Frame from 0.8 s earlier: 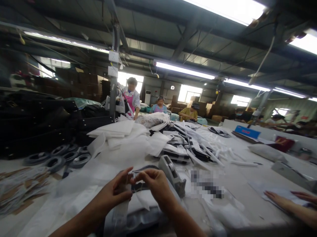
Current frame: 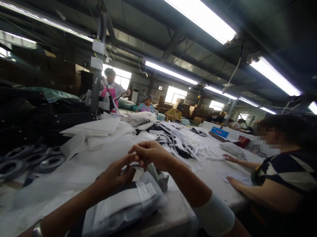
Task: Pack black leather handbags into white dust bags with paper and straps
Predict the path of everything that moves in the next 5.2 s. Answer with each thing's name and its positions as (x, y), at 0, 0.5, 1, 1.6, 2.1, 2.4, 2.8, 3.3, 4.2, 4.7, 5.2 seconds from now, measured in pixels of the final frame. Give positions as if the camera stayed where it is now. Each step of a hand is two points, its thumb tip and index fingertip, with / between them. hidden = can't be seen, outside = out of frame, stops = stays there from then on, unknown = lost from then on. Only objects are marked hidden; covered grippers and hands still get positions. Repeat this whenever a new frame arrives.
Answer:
white and brown hang tags on string: (133, 172) (146, 177) (143, 178) (138, 181) (142, 186) (144, 184) (139, 181) (134, 189) (127, 196) (131, 209) (141, 206)
left hand: (138, 169)/(141, 160) (145, 174)/(146, 164) (137, 175)/(141, 177) (134, 178)/(137, 179) (128, 192)/(138, 184) (133, 192)/(144, 183) (134, 185)/(138, 183) (133, 188)/(133, 177) (135, 175)/(139, 175) (134, 174)/(133, 174) (126, 178)/(124, 169)
right hand: (131, 145)/(130, 154) (143, 140)/(135, 143) (149, 150)/(144, 140) (145, 183)/(142, 153) (147, 175)/(146, 154) (144, 185)/(147, 158) (146, 176)/(148, 158) (151, 160)/(150, 156) (132, 160)/(132, 164) (125, 205)/(127, 185) (137, 196)/(134, 185)

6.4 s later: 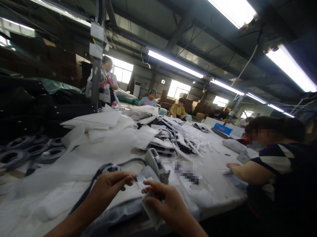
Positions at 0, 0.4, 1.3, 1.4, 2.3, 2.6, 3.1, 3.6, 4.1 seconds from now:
white and brown hang tags on string: (153, 209) (143, 208) hidden hidden hidden hidden hidden hidden hidden
black handbag wrapped in white foam: (121, 211) (121, 211) (121, 211) (121, 211) (110, 199) (111, 201) (111, 199) (107, 196) (111, 193)
coiled gray strap: (112, 170) (112, 170) (112, 170) (112, 170) (106, 167) (101, 170) stops
left hand: (133, 176)/(135, 176) (127, 165)/(127, 172) (104, 166)/(99, 172) (100, 172)/(96, 177) (101, 176)/(101, 178) (94, 178)/(90, 182) (92, 172)/(88, 178) (85, 169)/(86, 176) (90, 168)/(96, 168)
right hand: (147, 200)/(143, 182) (141, 203)/(135, 191) (114, 170)/(113, 172) (109, 172)/(107, 174) (100, 175)/(97, 178) (99, 178)/(95, 177) (96, 175)/(93, 173) (95, 180)/(88, 177) (103, 176)/(101, 165)

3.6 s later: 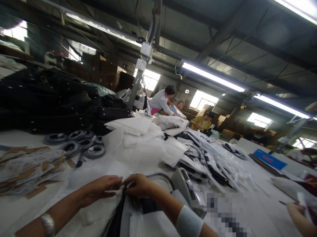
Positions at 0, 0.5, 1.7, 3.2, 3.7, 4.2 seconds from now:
black handbag wrapped in white foam: (141, 220) (145, 218) (151, 215) (154, 228) outside outside
coiled gray strap: (133, 180) (133, 180) hidden (151, 179) (171, 183) (177, 187)
left hand: (123, 178)/(122, 186) (127, 179)/(129, 178) (128, 187)/(130, 178) unknown
right hand: (128, 192)/(122, 186) (136, 191)/(134, 176) (124, 177)/(129, 168) (156, 166)/(155, 162) (187, 162)/(180, 157) (196, 169)/(191, 164)

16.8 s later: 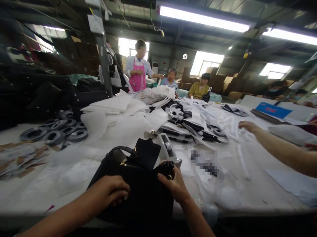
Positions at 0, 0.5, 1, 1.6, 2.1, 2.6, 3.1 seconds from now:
black leather handbag with gold clasp: (135, 190) (134, 191) (130, 180) (125, 176) (126, 181) (130, 179) (129, 181)
left hand: (127, 193)/(130, 197) (127, 193)/(125, 200) (98, 199)/(98, 197) (86, 193)/(91, 187) (95, 180)/(96, 176) (86, 195)/(93, 194) outside
right hand: (158, 174)/(161, 167) (159, 172)/(162, 165) (156, 163)/(162, 151) (138, 182)/(139, 184) (141, 185)/(142, 188) (143, 186)/(142, 187) (142, 186)/(142, 185)

